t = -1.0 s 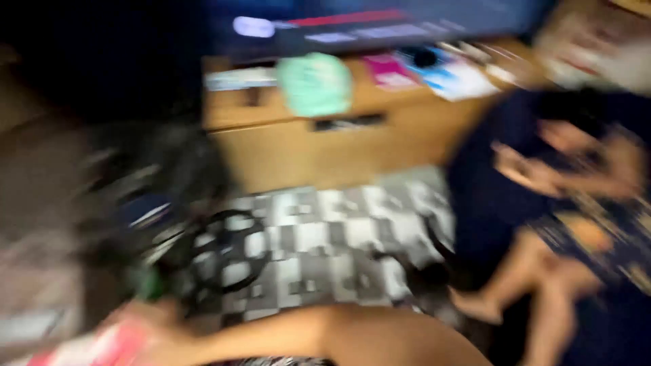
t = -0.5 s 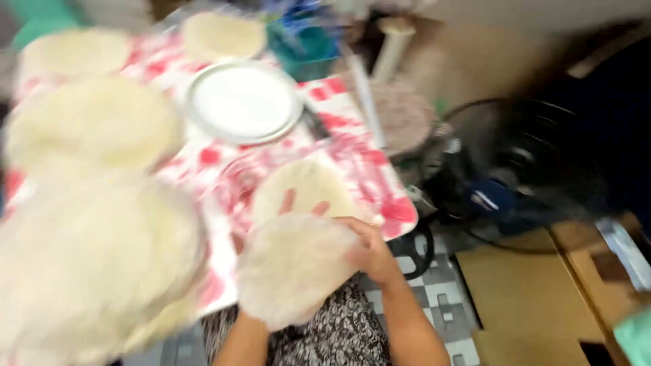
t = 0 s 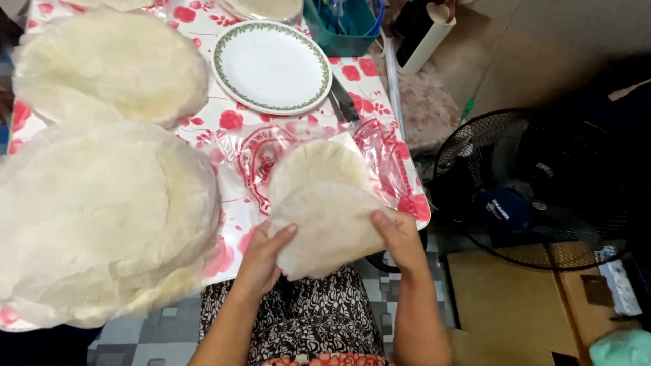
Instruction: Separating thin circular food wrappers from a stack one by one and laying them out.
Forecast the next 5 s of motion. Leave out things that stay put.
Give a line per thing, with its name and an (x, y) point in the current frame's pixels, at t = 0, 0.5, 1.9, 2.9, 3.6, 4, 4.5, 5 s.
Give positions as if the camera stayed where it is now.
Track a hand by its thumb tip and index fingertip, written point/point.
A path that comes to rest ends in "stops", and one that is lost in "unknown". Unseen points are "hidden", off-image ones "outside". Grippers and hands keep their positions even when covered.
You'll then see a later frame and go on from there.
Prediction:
thin round translucent wrapper: (325, 230) (316, 224) (338, 233) (338, 227) (335, 217) (320, 200) (265, 212) (105, 208)
thin round translucent wrapper: (330, 230) (320, 224) (342, 233) (345, 227) (377, 222) (411, 201) (419, 224) (402, 220)
left hand: (294, 221)/(297, 213) (284, 204)/(283, 194) (342, 212)/(342, 210) (309, 198)/(316, 206) (293, 194)/(300, 203) (268, 187)/(277, 204) (238, 182)/(246, 181) (79, 161)/outside
right hand: (373, 212)/(368, 225) (375, 226)/(367, 226) (365, 237)/(351, 225) (381, 200)/(372, 216) (425, 195)/(412, 210) (458, 188)/(441, 192) (449, 202)/(451, 215) (409, 214)/(410, 215)

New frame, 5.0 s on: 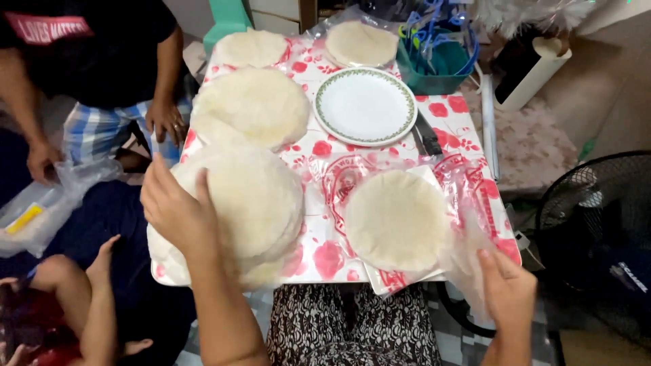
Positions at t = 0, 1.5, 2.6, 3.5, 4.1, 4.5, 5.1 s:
thin round translucent wrapper: (470, 259) (220, 207) stops
left hand: (213, 174)/(175, 160) (362, 254)/(359, 257) (359, 245)/(357, 257) (354, 243)/(355, 255) stops
right hand: (483, 256)/(485, 257) (365, 255)/(366, 253) (375, 246)/(377, 246) (366, 252)/(367, 247) (361, 245)/(364, 246) (356, 247)/(362, 247) (356, 246)/(362, 244)

